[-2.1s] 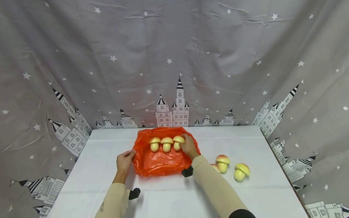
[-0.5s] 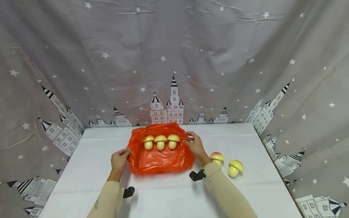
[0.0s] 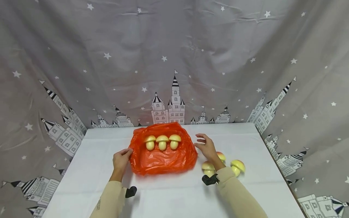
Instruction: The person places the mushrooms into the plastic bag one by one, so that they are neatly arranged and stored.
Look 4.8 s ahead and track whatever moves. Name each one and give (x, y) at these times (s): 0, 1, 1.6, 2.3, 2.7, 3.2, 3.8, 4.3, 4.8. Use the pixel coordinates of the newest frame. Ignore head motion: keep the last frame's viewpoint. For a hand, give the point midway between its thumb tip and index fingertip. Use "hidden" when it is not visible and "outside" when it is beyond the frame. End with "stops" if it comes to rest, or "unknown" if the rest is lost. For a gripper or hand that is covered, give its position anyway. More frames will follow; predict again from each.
yellow toy mushroom with reddish cap: (221, 157) (221, 157) (221, 157) (217, 160) (217, 159) (216, 156) (213, 151) (210, 147) (205, 146)
right hand: (188, 139) (205, 149) (205, 153) (206, 155) (207, 153) (207, 150) (205, 145) (202, 142) (197, 141)

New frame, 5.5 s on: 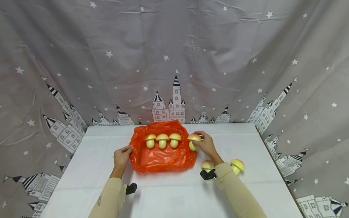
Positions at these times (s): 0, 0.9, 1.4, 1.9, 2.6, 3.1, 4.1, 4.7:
yellow toy mushroom with reddish cap: (194, 142) (177, 141) (169, 143) (160, 144) (154, 150) (151, 154) (149, 157) (145, 157)
right hand: (187, 136) (172, 136) (162, 137) (154, 139) (146, 146) (144, 150) (141, 152) (152, 147)

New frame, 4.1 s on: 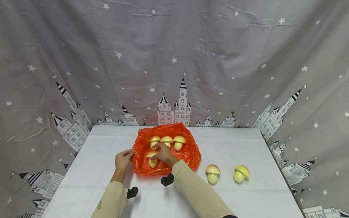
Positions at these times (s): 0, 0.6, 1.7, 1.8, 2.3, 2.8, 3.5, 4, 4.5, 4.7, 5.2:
yellow toy mushroom with pinkish cap: (213, 174) (213, 174) (213, 174) (213, 174) (213, 174) (213, 174) (215, 174) (215, 174) (214, 170) (211, 169) (206, 163)
right hand: (145, 154) (157, 149) (188, 149) (190, 150) (197, 159) (200, 165) (204, 168) (202, 166) (203, 163) (200, 162) (196, 156)

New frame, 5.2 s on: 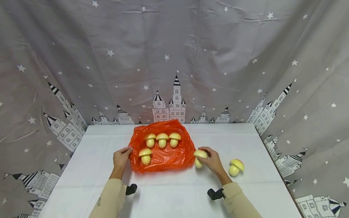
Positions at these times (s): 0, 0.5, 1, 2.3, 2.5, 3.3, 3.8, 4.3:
yellow toy mushroom with pinkish cap: (200, 158) (191, 152) (182, 152) (162, 152) (161, 153) (159, 155) stops
right hand: (191, 153) (184, 147) (175, 146) (156, 147) (156, 148) (153, 150) (157, 148) (173, 145)

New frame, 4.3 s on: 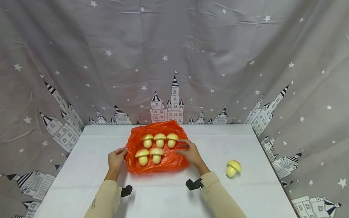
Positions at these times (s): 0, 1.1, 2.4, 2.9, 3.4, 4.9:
bright yellow toy mushroom: (233, 168) (233, 168) (231, 167) (223, 163) (213, 158) (181, 152)
right hand: (171, 146) (219, 153) (225, 162) (217, 157) (207, 152) (175, 147)

